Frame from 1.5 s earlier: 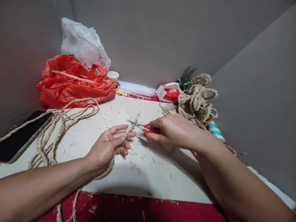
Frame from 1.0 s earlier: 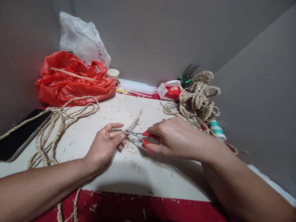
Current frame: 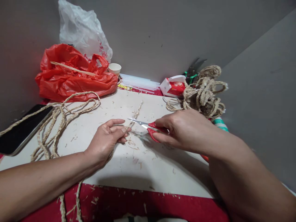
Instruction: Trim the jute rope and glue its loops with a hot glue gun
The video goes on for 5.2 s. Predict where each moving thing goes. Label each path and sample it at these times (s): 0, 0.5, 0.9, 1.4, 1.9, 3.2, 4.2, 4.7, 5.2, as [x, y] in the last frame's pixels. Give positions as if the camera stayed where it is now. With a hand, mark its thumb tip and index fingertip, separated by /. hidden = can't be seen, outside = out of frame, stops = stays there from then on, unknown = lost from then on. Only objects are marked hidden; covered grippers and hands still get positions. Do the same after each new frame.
small red-handled scissors: [148, 126] [140, 135] [142, 135] [146, 120] [150, 103] [199, 77] [197, 84] [159, 107] [180, 93]
long braided jute rope: [129, 128] [127, 125] [127, 125] [122, 126] [132, 127] [145, 130] [126, 126] [145, 144] [149, 137]
left hand: [130, 128]/[125, 122] [129, 131]/[124, 121] [127, 131]/[122, 121] [124, 132]/[126, 124] [133, 130]/[137, 135] [144, 143]/[140, 145] [130, 127]/[133, 126] [145, 144]/[147, 150] [141, 141]/[147, 150]
right hand: [152, 133]/[163, 135] [146, 139]/[157, 139] [147, 136]/[158, 141] [149, 124]/[159, 130] [142, 110]/[141, 116] [179, 79]/[182, 85] [188, 80]/[180, 85] [159, 96]/[149, 111] [179, 79]/[170, 100]

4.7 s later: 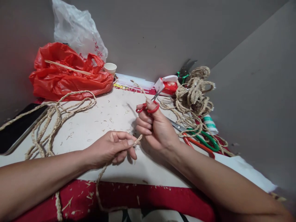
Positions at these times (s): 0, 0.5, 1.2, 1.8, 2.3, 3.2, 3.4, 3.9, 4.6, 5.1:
small red-handled scissors: [150, 105] [169, 92] [170, 89] [197, 79] [143, 131] [137, 129] [137, 130] [138, 130] [139, 116] [151, 102]
long braided jute rope: [138, 140] [141, 134] [142, 137] [124, 128] [123, 139] [120, 134] [120, 134] [120, 135] [123, 136] [130, 130]
left hand: [137, 140]/[140, 146] [134, 137]/[140, 146] [138, 143]/[140, 148] [128, 128]/[125, 130] [129, 134]/[130, 131] [125, 129]/[127, 123] [124, 130]/[126, 124] [125, 130]/[127, 125] [127, 130]/[128, 127] [133, 135]/[133, 139]
right hand: [149, 95]/[141, 109] [167, 80]/[160, 99] [161, 84]/[156, 100] [196, 70]/[187, 82] [150, 140]/[155, 138] [141, 135]/[147, 135] [142, 134]/[148, 135] [143, 133]/[150, 135] [131, 129]/[140, 130] [150, 98]/[139, 111]

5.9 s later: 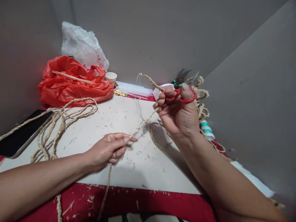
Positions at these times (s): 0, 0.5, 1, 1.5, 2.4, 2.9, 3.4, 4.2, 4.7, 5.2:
small red-handled scissors: [179, 93] [156, 102] [143, 131] [142, 128] [138, 139] [138, 122] [139, 127] [152, 136] [165, 134] [171, 136]
long braided jute rope: [138, 130] [131, 132] [123, 137] [122, 135] [121, 135] [121, 128] [121, 138] [105, 165] stops
left hand: [130, 138]/[136, 142] [129, 140]/[129, 137] [127, 136]/[126, 132] [125, 134]/[125, 132] [125, 136]/[120, 137] [122, 131]/[122, 130] [125, 138]/[121, 145] [121, 117]/[121, 107] [183, 78]/[177, 80] [211, 128]/[195, 138]
right hand: [182, 81]/[169, 93] [146, 107]/[148, 110] [149, 136]/[157, 138] [148, 129]/[156, 134] [143, 143]/[153, 145] [139, 127]/[149, 132] [130, 136]/[145, 136] [143, 138]/[149, 145] [158, 133]/[159, 141] [167, 135]/[166, 141]

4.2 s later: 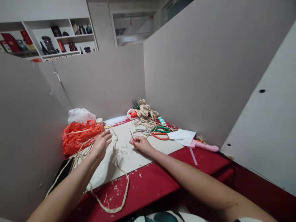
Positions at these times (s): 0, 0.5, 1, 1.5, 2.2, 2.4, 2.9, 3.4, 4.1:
small red-handled scissors: [133, 139] [137, 135] [138, 134] [134, 136] [156, 126] hidden hidden hidden hidden
long braided jute rope: [117, 163] [117, 163] [117, 163] [117, 163] [100, 153] [94, 152] [82, 162] [89, 158] [87, 158]
left hand: [112, 135]/[111, 132] [122, 115]/[122, 116] [145, 124]/[147, 130] [141, 128]/[142, 134] [117, 157]/[119, 147] [108, 153]/[111, 144] [76, 137]/[80, 129] [95, 166]/[89, 156] [85, 157]/[83, 155]
right hand: [129, 142]/[136, 145] [132, 136]/[138, 140] [136, 134]/[138, 137] [134, 139]/[136, 143] [150, 126]/[150, 123] [131, 158]/[128, 149] [106, 187]/[103, 169] [120, 156]/[119, 152] [97, 156]/[96, 149]

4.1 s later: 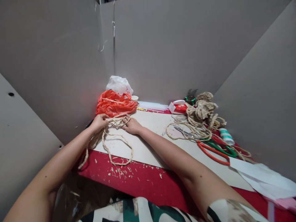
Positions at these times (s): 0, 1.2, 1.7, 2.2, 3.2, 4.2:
long braided jute rope: [113, 123] [111, 98] [111, 100] [129, 95] [194, 76] [202, 37]
left hand: [112, 122]/[110, 120] [109, 83]/[108, 79] [108, 81]/[109, 76] unknown
right hand: [121, 126]/[122, 119] [137, 170]/[139, 150] [91, 220]/[87, 182] [77, 206]/[79, 173] [165, 82]/[162, 89] unknown

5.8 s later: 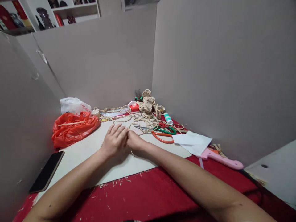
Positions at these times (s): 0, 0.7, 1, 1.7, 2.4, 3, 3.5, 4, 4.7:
long braided jute rope: [110, 113] [112, 123] [113, 124] [113, 124] [111, 123] [107, 125] [110, 128] [120, 102] [115, 134]
left hand: [124, 139]/[128, 131] [120, 135]/[122, 133] [120, 136]/[120, 137] [119, 137]/[118, 138] [120, 137]/[120, 141] [113, 136]/[113, 130] [109, 136]/[109, 136] [106, 133]/[106, 134] [47, 75]/[43, 76]
right hand: [117, 138]/[116, 137] [124, 136]/[125, 140] [123, 136]/[120, 130] [122, 137]/[124, 141] [120, 144]/[117, 137] [117, 113]/[118, 113] [113, 121]/[114, 118] [125, 78]/[121, 78] [174, 25]/[177, 19]

